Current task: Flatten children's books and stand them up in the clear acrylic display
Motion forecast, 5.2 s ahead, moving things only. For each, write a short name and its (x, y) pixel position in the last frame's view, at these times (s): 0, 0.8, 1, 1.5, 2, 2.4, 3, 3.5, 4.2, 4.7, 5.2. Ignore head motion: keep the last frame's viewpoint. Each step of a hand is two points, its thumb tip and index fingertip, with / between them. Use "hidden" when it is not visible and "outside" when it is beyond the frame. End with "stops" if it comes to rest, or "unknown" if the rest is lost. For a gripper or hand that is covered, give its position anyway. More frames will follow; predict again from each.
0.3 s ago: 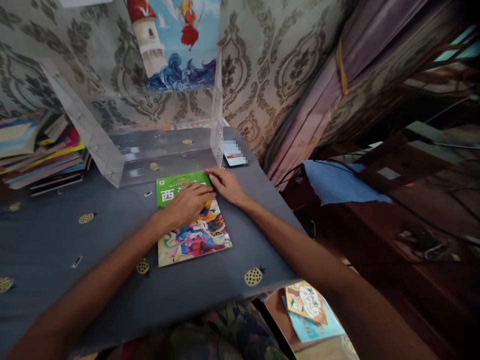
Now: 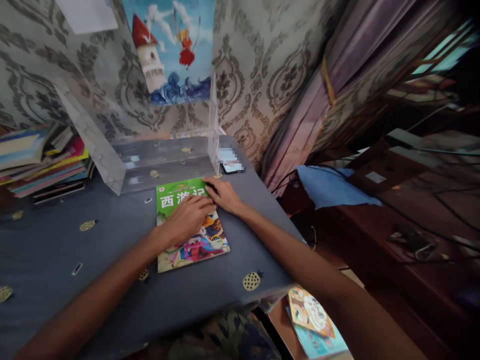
green Journey to the West children's book: (190, 221) (190, 220) (188, 220) (187, 221) (187, 229) (187, 228) (186, 229) (188, 228) (186, 226) (188, 232) (195, 228)
left hand: (207, 215)/(217, 211) (221, 258)/(231, 242) (218, 256)/(229, 243) (218, 261)/(225, 252) (181, 275)/(175, 281) (214, 246)/(212, 237) (218, 242)/(217, 229) (219, 239)/(217, 229) (210, 235)/(207, 227) (169, 221)/(167, 213) (170, 225)/(169, 211)
right hand: (206, 188)/(198, 181) (204, 194)/(198, 186) (208, 206)/(200, 194) (216, 225)/(204, 212) (203, 271)/(188, 264) (239, 214)/(229, 209) (242, 216)/(232, 210) (251, 214)/(239, 207) (240, 231)/(231, 232) (227, 227)/(220, 215) (203, 200)/(199, 189)

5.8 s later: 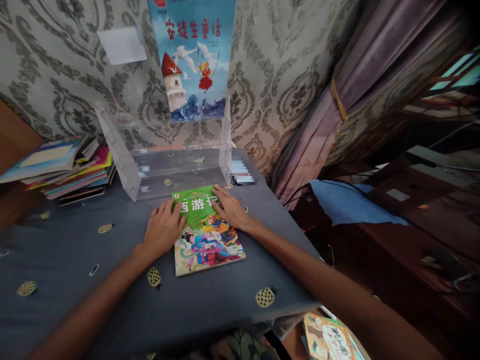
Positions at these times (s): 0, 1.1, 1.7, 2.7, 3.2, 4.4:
green Journey to the West children's book: (205, 226) (205, 225) (205, 226) (206, 226) (206, 225) (187, 237)
left hand: (183, 216)/(182, 205) (201, 225)/(207, 219) (213, 239)/(220, 229) (228, 257)/(229, 242) (230, 264)/(228, 244) (208, 239)/(207, 236)
right hand: (212, 202)/(209, 191) (226, 215)/(216, 207) (237, 232)/(225, 227) (248, 249)/(234, 244) (249, 248)/(235, 245) (238, 256)/(225, 253)

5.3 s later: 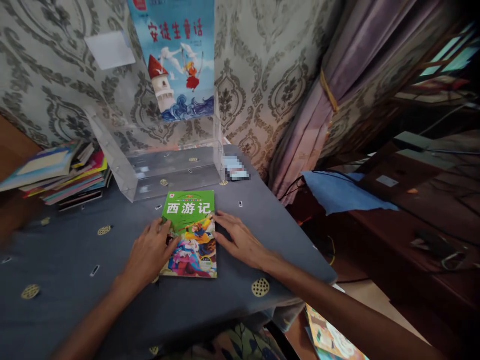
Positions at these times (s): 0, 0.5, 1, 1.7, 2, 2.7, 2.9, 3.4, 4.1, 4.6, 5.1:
left hand: (174, 235)/(172, 224) (176, 229)/(175, 224) (174, 208)/(173, 200) (173, 207)/(172, 197) (173, 208)/(172, 197) (185, 209)/(187, 197) (198, 212)/(198, 196) (201, 217)/(203, 203) (208, 231)/(210, 216) (199, 238)/(214, 232) (199, 240)/(216, 238)
right hand: (213, 234)/(206, 217) (209, 218)/(204, 204) (199, 206)/(196, 194) (205, 196)/(197, 190) (204, 199)/(197, 191) (204, 203)/(199, 192) (204, 202)/(198, 191) (207, 220)/(200, 203) (207, 226)/(202, 205) (217, 251)/(209, 218) (218, 261)/(210, 221)

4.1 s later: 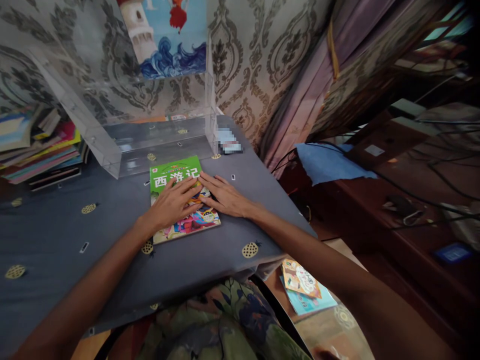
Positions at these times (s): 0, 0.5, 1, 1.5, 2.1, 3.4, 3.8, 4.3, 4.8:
green Journey to the West children's book: (182, 197) (182, 197) (182, 198) (181, 196) (182, 197) (182, 199) (183, 200) (187, 183) (184, 176)
left hand: (201, 204)/(203, 189) (192, 211)/(207, 204) (192, 212)/(209, 210) (195, 222)/(213, 224) (179, 232)/(199, 233) (153, 194)/(152, 191) (161, 192)/(158, 188) (157, 173)/(155, 166) (142, 155)/(163, 151)
right hand: (200, 199)/(194, 179) (211, 221)/(201, 191) (212, 230)/(203, 194) (212, 230)/(202, 195) (211, 229)/(202, 194) (199, 208)/(198, 184) (202, 201)/(202, 176) (213, 158)/(200, 166) (216, 144)/(207, 158)

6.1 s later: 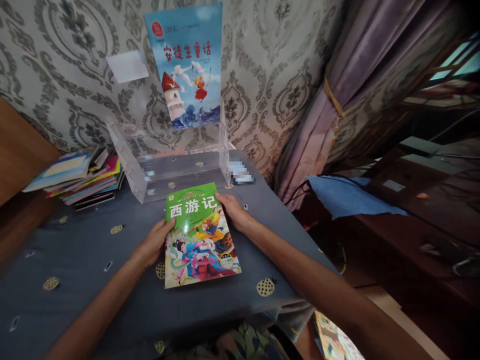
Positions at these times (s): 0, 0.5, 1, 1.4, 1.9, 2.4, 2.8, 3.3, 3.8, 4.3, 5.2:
left hand: (178, 219)/(181, 221) (221, 269)/(219, 232) (221, 269)/(223, 249) (215, 266)/(221, 253) (203, 234)/(203, 221) (183, 215)/(183, 205) (184, 214)/(183, 205) (195, 212)/(197, 201) (226, 265)/(241, 254) (226, 272)/(243, 267) (207, 248)/(215, 240)
right hand: (211, 192)/(212, 204) (212, 195)/(218, 207) (212, 195)/(219, 206) (214, 196)/(218, 205) (216, 199)/(215, 201) (187, 214)/(184, 204) (207, 206)/(204, 196) (213, 195)/(206, 191) (211, 199)/(204, 192) (206, 213)/(203, 198) (215, 256)/(209, 228)

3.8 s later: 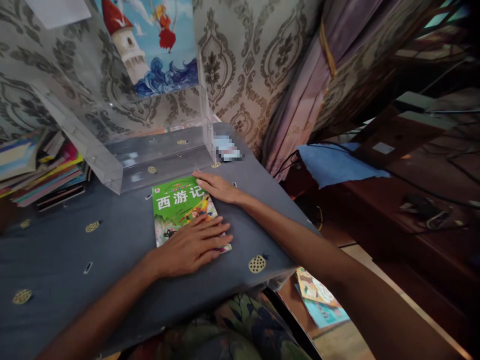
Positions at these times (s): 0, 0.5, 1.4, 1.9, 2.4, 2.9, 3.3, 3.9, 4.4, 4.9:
green Journey to the West children's book: (187, 218) (187, 220) (185, 223) (191, 224) (191, 222) (191, 215) (187, 192) (179, 183) (179, 180) (181, 178)
left hand: (216, 250)/(232, 236) (217, 257)/(234, 249) (195, 237)/(203, 227) (169, 216)/(165, 201) (155, 199)/(159, 202) (159, 189)/(167, 186) (137, 156)/(149, 158) (128, 151)/(151, 154) (138, 160)/(147, 157) (139, 158)/(149, 157)
right hand: (195, 182)/(188, 175) (192, 198)/(188, 182) (204, 243)/(196, 214) (197, 216)/(195, 195) (198, 212)/(195, 192) (201, 207)/(203, 181) (209, 152)/(205, 145) (200, 133)/(181, 135) (201, 131)/(182, 139) unknown

